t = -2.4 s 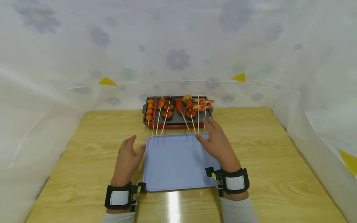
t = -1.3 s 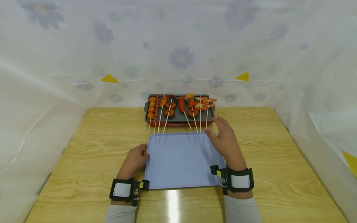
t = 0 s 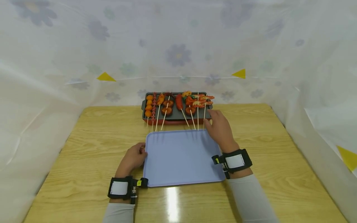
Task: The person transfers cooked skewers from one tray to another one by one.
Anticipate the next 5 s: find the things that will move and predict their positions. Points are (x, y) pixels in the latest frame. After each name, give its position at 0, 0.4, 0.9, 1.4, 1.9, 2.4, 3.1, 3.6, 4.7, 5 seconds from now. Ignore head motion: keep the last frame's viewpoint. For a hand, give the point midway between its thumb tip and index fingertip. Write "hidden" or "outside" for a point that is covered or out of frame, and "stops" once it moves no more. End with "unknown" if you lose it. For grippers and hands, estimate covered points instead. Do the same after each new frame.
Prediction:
shrimp skewer: (205, 103) (205, 103) (206, 104) (208, 107) (210, 109) (212, 109) (208, 106) (207, 107) (212, 126) (211, 131)
right hand: (207, 115) (207, 114) (212, 116) (212, 119) (213, 124) (216, 126) (211, 127) (209, 131) (215, 150) (215, 154)

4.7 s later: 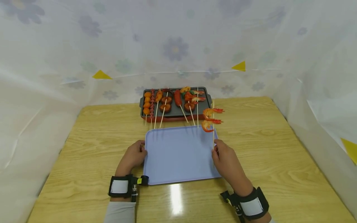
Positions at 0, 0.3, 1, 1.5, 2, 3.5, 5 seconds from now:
shrimp skewer: (212, 123) (211, 127) (209, 135) (209, 136) (208, 139) (204, 141) (204, 141)
right hand: (215, 146) (215, 150) (214, 158) (214, 160) (215, 161) (206, 140) (198, 115)

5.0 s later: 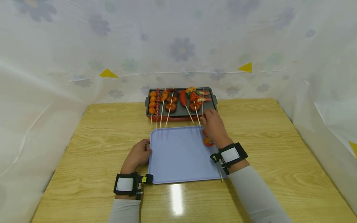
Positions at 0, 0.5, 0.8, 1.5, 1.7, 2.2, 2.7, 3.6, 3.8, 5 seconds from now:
shrimp skewer: (203, 100) (204, 100) (205, 100) (208, 101) (210, 102) (210, 102) (211, 102) (217, 100) (218, 102) (211, 127)
right hand: (204, 115) (205, 117) (207, 118) (211, 121) (212, 123) (212, 124) (214, 125) (220, 127) (221, 130) (217, 154)

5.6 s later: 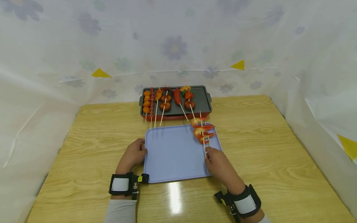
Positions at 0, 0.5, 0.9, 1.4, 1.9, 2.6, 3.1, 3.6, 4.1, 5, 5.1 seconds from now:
shrimp skewer: (202, 130) (200, 133) (199, 134) (200, 136) (200, 137) (197, 137) stops
right hand: (207, 157) (206, 160) (206, 162) (206, 163) (207, 162) (197, 154) (200, 149) (200, 133) (197, 119) (193, 110) (193, 109)

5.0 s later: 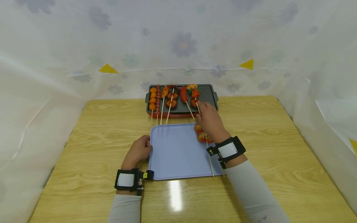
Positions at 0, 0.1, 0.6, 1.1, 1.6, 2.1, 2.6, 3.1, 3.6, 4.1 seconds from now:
mixed vegetable skewer: (195, 95) (195, 95) (195, 95) (195, 96) (197, 95) (197, 95) (197, 95) (198, 94) (202, 95) (202, 101)
right hand: (199, 108) (199, 108) (202, 113) (203, 116) (202, 119) (201, 119) (201, 120) (201, 120) (202, 123) (204, 128)

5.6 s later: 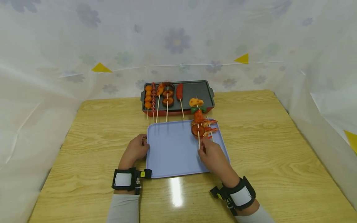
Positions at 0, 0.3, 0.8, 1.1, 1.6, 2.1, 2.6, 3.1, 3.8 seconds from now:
mixed vegetable skewer: (199, 118) (196, 126) (195, 131) (195, 133) stops
right hand: (202, 150) (201, 156) (201, 161) (202, 162) (202, 164) (202, 165) (197, 152) (195, 146) (194, 126)

